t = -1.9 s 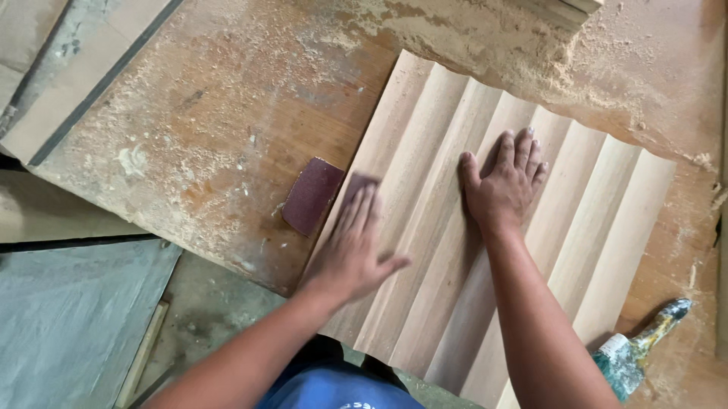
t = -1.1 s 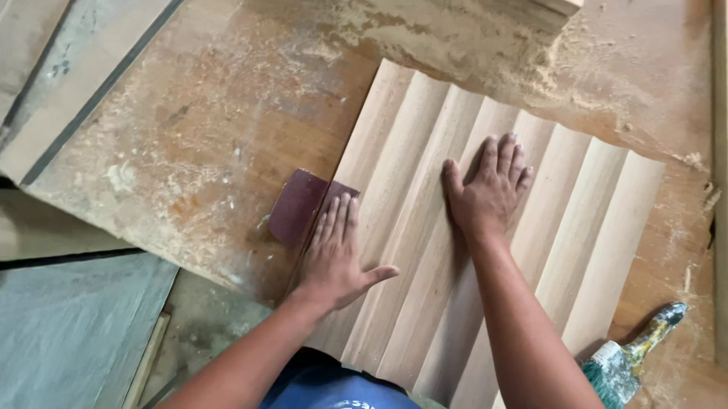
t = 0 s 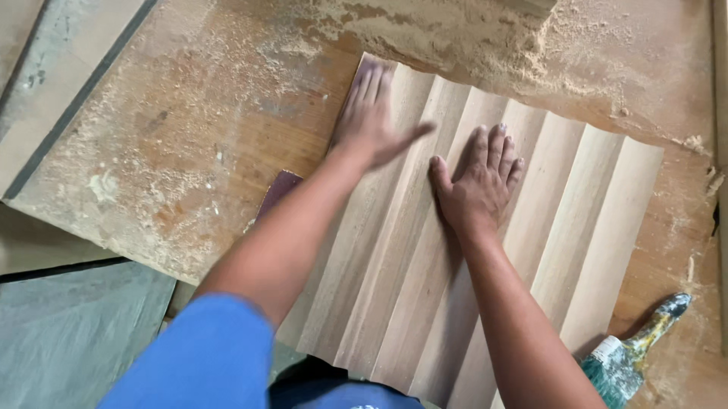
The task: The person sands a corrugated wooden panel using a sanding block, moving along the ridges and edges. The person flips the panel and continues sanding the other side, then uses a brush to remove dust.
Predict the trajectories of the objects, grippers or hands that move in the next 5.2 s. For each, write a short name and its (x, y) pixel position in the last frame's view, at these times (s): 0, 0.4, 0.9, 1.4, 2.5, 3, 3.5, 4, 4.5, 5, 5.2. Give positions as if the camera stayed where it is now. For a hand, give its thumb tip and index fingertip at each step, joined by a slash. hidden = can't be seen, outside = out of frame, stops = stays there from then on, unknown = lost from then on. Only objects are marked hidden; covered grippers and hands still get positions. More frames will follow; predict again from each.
small folded maroon sandpaper: (367, 77) (362, 123) (366, 114) (361, 107) (365, 85) (377, 58) (390, 52) (382, 76) (332, 198) (364, 323) (373, 378)
left hand: (438, 127)/(387, 65) (433, 178)/(383, 122) (435, 178)/(387, 105) (430, 165)/(380, 105) (418, 150)/(376, 92) (419, 118)/(386, 60) (433, 114)/(394, 57) (417, 139)/(382, 78) (331, 220)/(316, 172) (375, 342)/(376, 331) (378, 404)/(362, 342)
right hand: (435, 157)/(486, 126) (433, 163)/(482, 131) (434, 160)/(480, 130) (434, 161)/(478, 132) (436, 156)/(480, 128) (433, 159)/(473, 131) (436, 151)/(479, 122) (436, 153)/(478, 124) (436, 174)/(474, 144) (365, 325)/(382, 334) (385, 387)/(402, 389)

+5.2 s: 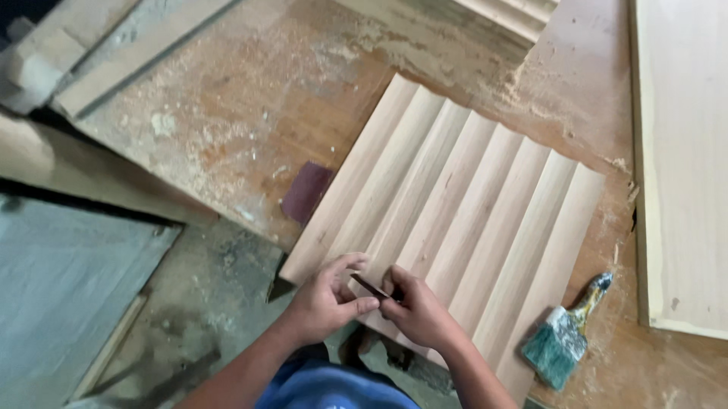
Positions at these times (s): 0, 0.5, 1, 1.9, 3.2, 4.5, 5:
small folded maroon sandpaper: (373, 290) (342, 324) (276, 310) (192, 278) (261, 237) (319, 200) (324, 185)
left hand: (376, 303)/(368, 260) (364, 326)/(350, 299) (282, 300)/(297, 297) (190, 260)/(217, 255) (271, 229)/(283, 231) (392, 95)/(399, 79) (392, 96)/(401, 78)
right hand: (381, 299)/(396, 298) (354, 340)/(366, 356) (279, 333)/(279, 317) (171, 311)/(193, 311) (241, 260)/(258, 254) (270, 195)/(320, 190) (267, 182)/(325, 174)

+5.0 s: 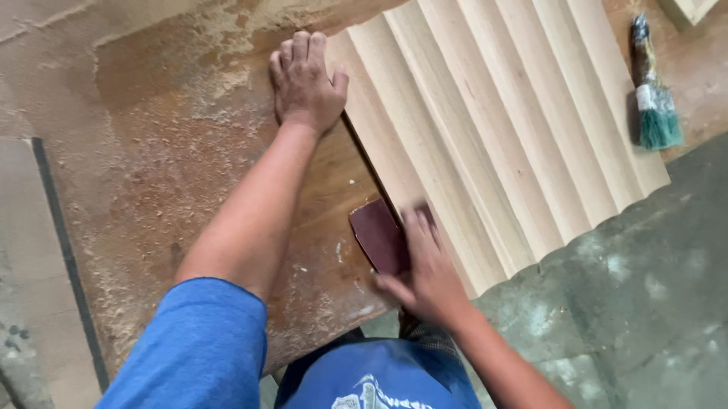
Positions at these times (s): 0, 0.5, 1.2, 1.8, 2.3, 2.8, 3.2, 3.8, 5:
small folded maroon sandpaper: (420, 222) (374, 131) (334, 71) (370, 139) (370, 147) (375, 149) (372, 136) (346, 76) (372, 145)
left hand: (340, 70)/(325, 41) (364, 193)/(361, 178) (418, 301)/(430, 269) (417, 289)/(430, 264) (418, 286)/(432, 262) (417, 289)/(432, 262) stops
right hand: (375, 278)/(406, 213) (368, 170)/(363, 128) (316, 136)/(327, 72) (363, 228)/(363, 143) (368, 240)/(364, 150) (358, 239)/(366, 150) (349, 219)/(360, 126) (317, 176)/(337, 71) (360, 234)/(363, 146)

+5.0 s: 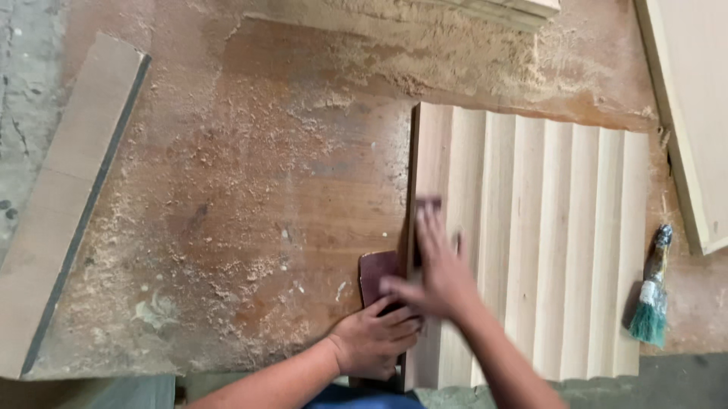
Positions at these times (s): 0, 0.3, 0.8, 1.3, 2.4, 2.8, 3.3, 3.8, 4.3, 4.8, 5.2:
small folded maroon sandpaper: (428, 212) (431, 120) (421, 257) (422, 263) (427, 226) (432, 179) (427, 204) (625, 344) (718, 280) stops
paintbrush with green bristles: (653, 286) (653, 286) (653, 286) (653, 286) (653, 286) (653, 286) (653, 286) (653, 286) (672, 290) (679, 270) (447, 240)
left hand: (394, 361)/(418, 336) (391, 366)/(418, 332) (402, 362)/(423, 354) (405, 364)/(425, 356) (408, 367)/(422, 357) (407, 321)/(425, 315) (420, 170)/(425, 137) (434, 250)/(432, 243) (412, 354)/(408, 338) (403, 349)/(417, 355) outside/(379, 390)
right hand: (376, 283)/(418, 208) (383, 165)/(425, 106) (375, 330)/(415, 261) (376, 334)/(416, 265) (369, 290)/(420, 221) (383, 234)/(427, 179) (387, 250)/(422, 205) (649, 373)/(658, 354) (671, 300)/(695, 287) (656, 277)/(661, 267) (453, 249)/(455, 247)

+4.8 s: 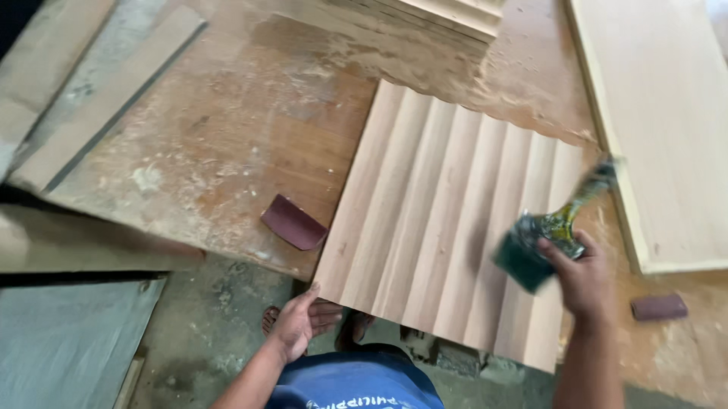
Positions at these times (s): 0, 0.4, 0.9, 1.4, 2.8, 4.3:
corrugated wooden panel: (455, 218) (455, 218) (455, 218) (455, 218) (448, 243) (446, 259)
paintbrush with green bristles: (552, 227) (370, 192) (367, 180) (381, 237) outside (554, 354)
left hand: (318, 284)/(334, 300) (256, 321)/(289, 321) (275, 319)/(302, 316) (302, 313)/(329, 321) (307, 305)/(316, 290) (289, 351)/(313, 350)
right hand: (542, 242)/(549, 237) (376, 200)/(377, 197) (368, 195)/(371, 189) (389, 255)/(385, 251) (724, 392)/(709, 388) (545, 389)/(535, 377)

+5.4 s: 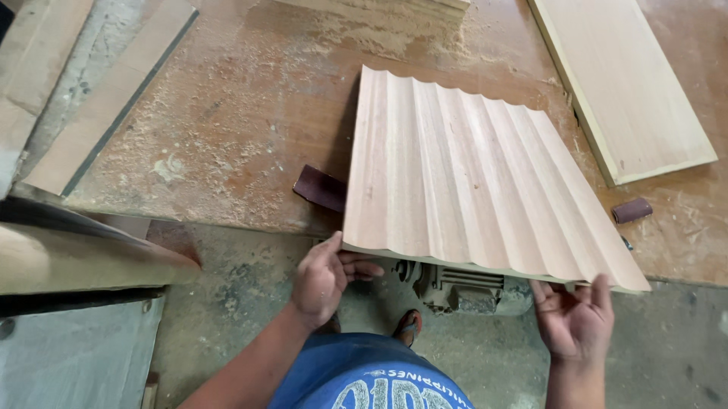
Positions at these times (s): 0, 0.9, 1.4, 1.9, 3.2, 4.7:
corrugated wooden panel: (472, 176) (456, 180) (457, 178) (461, 171) (457, 178) (434, 184)
wide curled maroon sandpaper: (321, 189) (258, 158) (261, 164) stops
left hand: (337, 235)/(371, 234) (325, 188)/(327, 165) (368, 269)/(372, 249) (346, 241)/(363, 208) (339, 255)/(357, 245) (271, 161)/(239, 144)
right hand: (606, 273)/(585, 272) (565, 277)/(546, 270) (556, 279)/(539, 273) (594, 273)/(569, 267) (545, 277)/(534, 273) (479, 282)/(477, 284)

